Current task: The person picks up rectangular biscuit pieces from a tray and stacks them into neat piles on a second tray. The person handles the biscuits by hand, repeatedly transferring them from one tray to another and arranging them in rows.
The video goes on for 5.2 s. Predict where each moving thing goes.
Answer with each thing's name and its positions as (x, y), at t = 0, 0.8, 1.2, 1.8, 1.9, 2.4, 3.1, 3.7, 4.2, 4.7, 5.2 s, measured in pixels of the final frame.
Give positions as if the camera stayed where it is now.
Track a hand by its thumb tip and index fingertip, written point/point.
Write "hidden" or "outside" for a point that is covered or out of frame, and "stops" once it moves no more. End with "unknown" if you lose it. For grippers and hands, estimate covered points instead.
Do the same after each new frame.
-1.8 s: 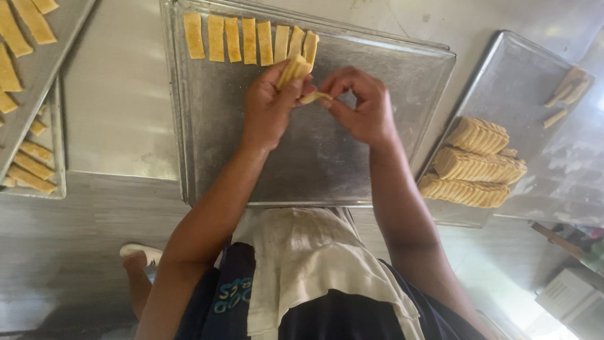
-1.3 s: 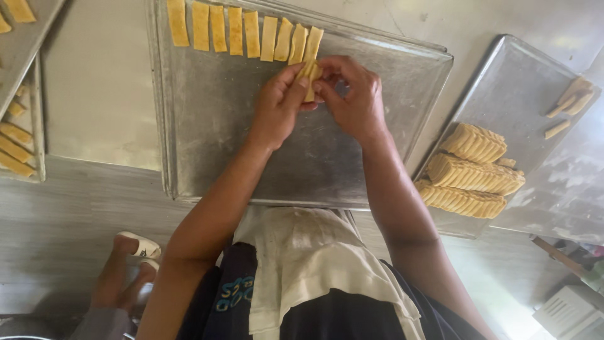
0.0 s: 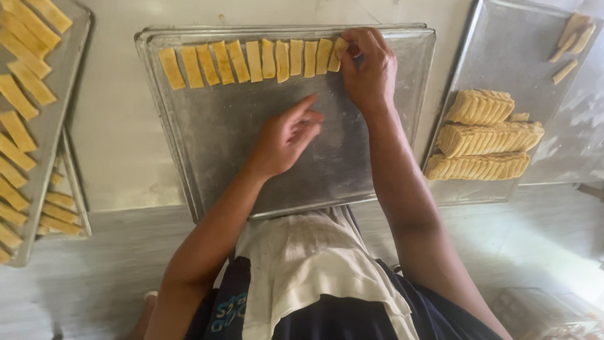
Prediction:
small bunch of yellow biscuit strips: hidden (492, 127) (489, 130) (488, 138) (490, 133) (516, 154) (375, 125) (291, 107) (315, 94) (288, 86) (300, 91)
yellow biscuit strip: (338, 55) (318, 58) stops
yellow biscuit strip: hidden hidden hidden hidden hidden hidden (447, 184) (335, 91) (260, 94) stops
yellow biscuit strip: hidden hidden hidden hidden hidden hidden hidden hidden (345, 93) (278, 93) (278, 93)
yellow biscuit strip: hidden hidden hidden hidden hidden hidden hidden hidden hidden (310, 63) (293, 65)
left hand: (314, 127)/(311, 95) (334, 144)/(340, 126) (421, 169)/(425, 151) (567, 282)/(570, 281) (552, 237)/(551, 236) (474, 129)/(466, 129) (385, 133)/(380, 116) (301, 111)/(295, 91) (327, 102)/(323, 81) (291, 90)/(296, 77) (294, 91)/(304, 78)
right hand: (342, 53)/(347, 38) (483, 134)/(489, 108) (482, 137)/(487, 117) (482, 143)/(491, 126) (481, 140)/(489, 125) (505, 157)/(522, 143) (392, 128)/(402, 118) (341, 64)/(348, 51) (346, 61)/(350, 46) (315, 63)/(318, 38) (322, 60)/(318, 40)

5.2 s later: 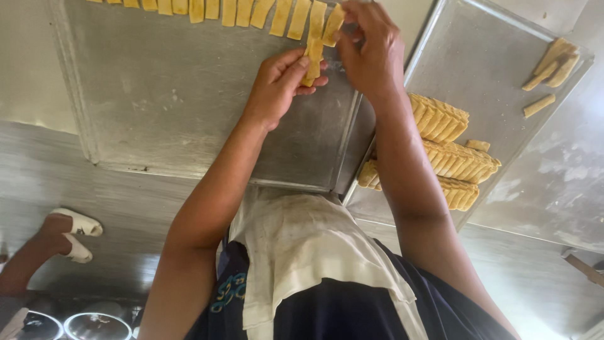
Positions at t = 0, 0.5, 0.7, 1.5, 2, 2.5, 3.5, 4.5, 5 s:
small bunch of yellow biscuit strips: (312, 62) (306, 65) (300, 69) (264, 77) hidden hidden hidden hidden hidden
small bunch of yellow biscuit strips: hidden hidden hidden hidden hidden (486, 157) (416, 152) (212, 98) (246, 83)
yellow biscuit strip: (333, 25) (408, 56) stops
yellow biscuit strip: hidden (348, 31) (420, 59) stops
yellow biscuit strip: hidden hidden hidden (274, 72) (217, 58) stops
yellow biscuit strip: hidden hidden hidden hidden hidden hidden hidden (237, 79) (233, 61)
left hand: (306, 60)/(318, 52) (305, 63)/(309, 54) (297, 66)/(303, 60) (263, 73)/(258, 65) (279, 66)/(276, 55) (340, 99)/(340, 91) (397, 144)/(399, 115) (213, 109)/(209, 77) (251, 94)/(248, 64)
right hand: (340, 37)/(342, 15) (350, 33)/(354, 19) (319, 71)/(323, 50) (278, 72)/(284, 55) (330, 91)/(342, 59) (469, 159)/(487, 147) (414, 154)/(428, 136) (249, 74)/(252, 58) (267, 78)/(271, 58)

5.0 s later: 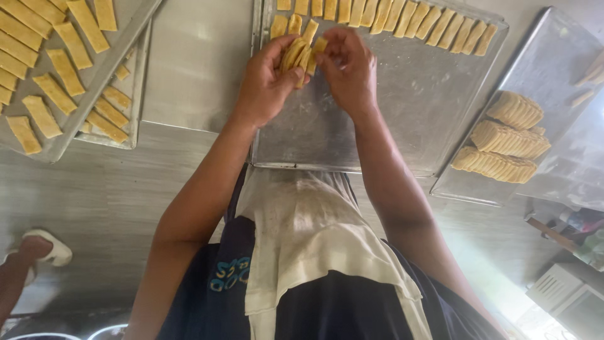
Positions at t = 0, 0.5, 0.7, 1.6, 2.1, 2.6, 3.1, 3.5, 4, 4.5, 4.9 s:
small bunch of yellow biscuit strips: (295, 59) (304, 59) (312, 60) (301, 65) (314, 71) (330, 77) hidden hidden hidden hidden hidden
small bunch of yellow biscuit strips: hidden hidden hidden hidden hidden hidden (557, 118) (557, 118) (557, 118) (563, 102) (560, 100)
yellow biscuit strip: (316, 55) outside stops
yellow biscuit strip: hidden (330, 46) outside stops
yellow biscuit strip: hidden hidden hidden (344, 49) outside stops
yellow biscuit strip: hidden hidden hidden hidden (338, 51) outside stops
yellow biscuit strip: hidden hidden hidden hidden hidden hidden (419, 57) (486, 15) stops
left hand: (300, 71)/(298, 37) (311, 72)/(308, 43) (306, 66)/(312, 45) (303, 76)/(301, 54) (311, 77)/(317, 59) (326, 79)/(336, 61) (449, 266)/(480, 255) (559, 282)/(597, 289) (524, 113)/(542, 103) (545, 106)/(547, 98) (540, 103)/(544, 94)
right hand: (317, 53)/(325, 31) (332, 51)/(340, 29) (323, 66)/(330, 38) (325, 75)/(330, 54) (336, 60)/(345, 40) (345, 70)/(354, 50) (383, 65)/(397, 47) (434, 108)/(448, 90) (550, 121)/(594, 99) (549, 108)/(571, 90) (555, 106)/(571, 90)

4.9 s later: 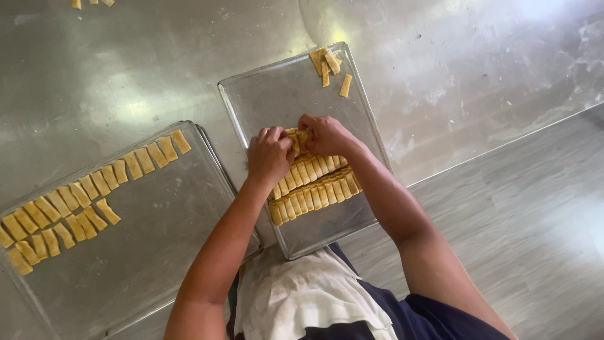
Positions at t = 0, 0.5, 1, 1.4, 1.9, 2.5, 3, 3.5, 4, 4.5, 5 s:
small bunch of yellow biscuit strips: (302, 139) (317, 132) (318, 136) (317, 138) (202, 198) (137, 229) (148, 216) (153, 210) (163, 215) (173, 207) (175, 205)
yellow biscuit strip: hidden hidden hidden hidden hidden hidden (173, 199) (167, 186) stops
yellow biscuit strip: hidden hidden hidden hidden hidden hidden hidden hidden (150, 208) (155, 184) (146, 193)
left hand: (295, 151)/(290, 145) (301, 151)/(298, 137) (308, 151)/(304, 141) (288, 147)/(289, 135) (190, 197)/(204, 190) (135, 233)/(137, 215) (151, 219)/(148, 202) (154, 215)/(153, 198) (159, 214)/(168, 201) (167, 210)/(172, 197) (172, 211)/(175, 194)
right hand: (308, 141)/(302, 127) (320, 139)/(321, 123) (320, 141)/(318, 126) (315, 145)/(313, 126) (210, 194)/(204, 183) (154, 200)/(148, 192) (158, 206)/(149, 195) (163, 202)/(153, 191) (165, 208)/(153, 198) (172, 182)/(165, 171) (180, 178)/(173, 168)

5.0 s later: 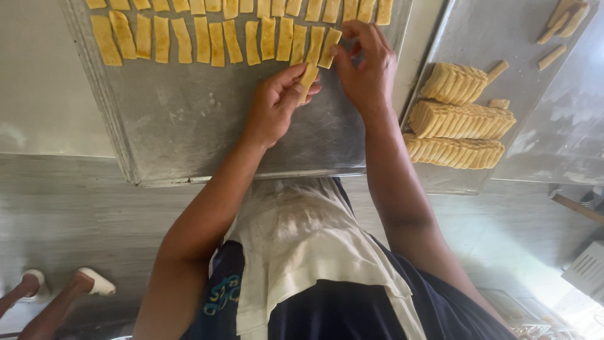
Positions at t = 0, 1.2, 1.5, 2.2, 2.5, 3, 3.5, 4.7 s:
small bunch of yellow biscuit strips: (477, 85) (518, 94) (536, 117) (421, 95) (342, 94) (335, 87) (362, 85) (386, 107)
yellow biscuit strip: (329, 48) (315, 48) stops
yellow biscuit strip: hidden hidden hidden hidden hidden hidden (417, 62) (436, 69)
left hand: (303, 85)/(310, 66) (455, 105)/(452, 98) (454, 102)/(458, 93) (381, 89)/(377, 77) (331, 92)/(330, 75) (332, 95)/(333, 78) (348, 98)/(352, 84) (356, 92)/(361, 91)
right hand: (334, 54)/(340, 36) (461, 102)/(479, 73) (474, 116)/(492, 97) (387, 89)/(404, 62) (337, 90)/(343, 75) (338, 99)/(345, 81) (388, 64)/(400, 47) (369, 99)/(372, 85)

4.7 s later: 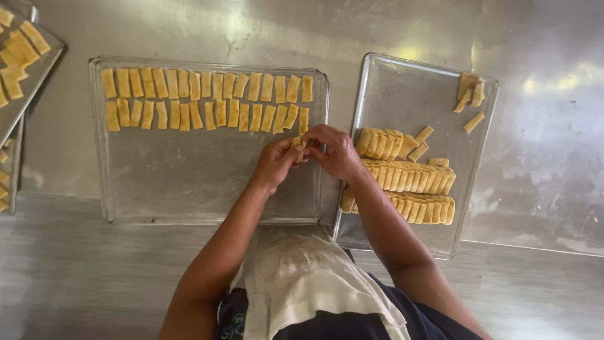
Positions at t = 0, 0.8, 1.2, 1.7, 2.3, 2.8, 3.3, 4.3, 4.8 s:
small bunch of yellow biscuit strips: (299, 148) (263, 149) (266, 154) hidden hidden hidden hidden hidden hidden
small bunch of yellow biscuit strips: (394, 144) (394, 144) (394, 144) (394, 144) (394, 144) hidden hidden (467, 126) (382, 142)
yellow biscuit strip: hidden hidden hidden (226, 152) (229, 135) hidden hidden (149, 147) (149, 147)
yellow biscuit strip: hidden hidden hidden (305, 132) (224, 122) (249, 113) (284, 121) stops
left hand: (298, 145)/(305, 145) (261, 149)/(266, 139) (259, 147)/(265, 142) (227, 146)/(222, 134) (232, 132)/(231, 125) (239, 136)/(236, 132) (213, 129)/(211, 123) (385, 151)/(387, 137) (347, 149)/(347, 133)
right hand: (307, 148)/(305, 137) (295, 129)/(296, 115) (273, 151)/(271, 136) (286, 149)/(291, 139) (249, 132)/(252, 124) (262, 129)/(263, 119) (399, 139)/(405, 123) (413, 136)/(422, 116) (360, 156)/(366, 131)

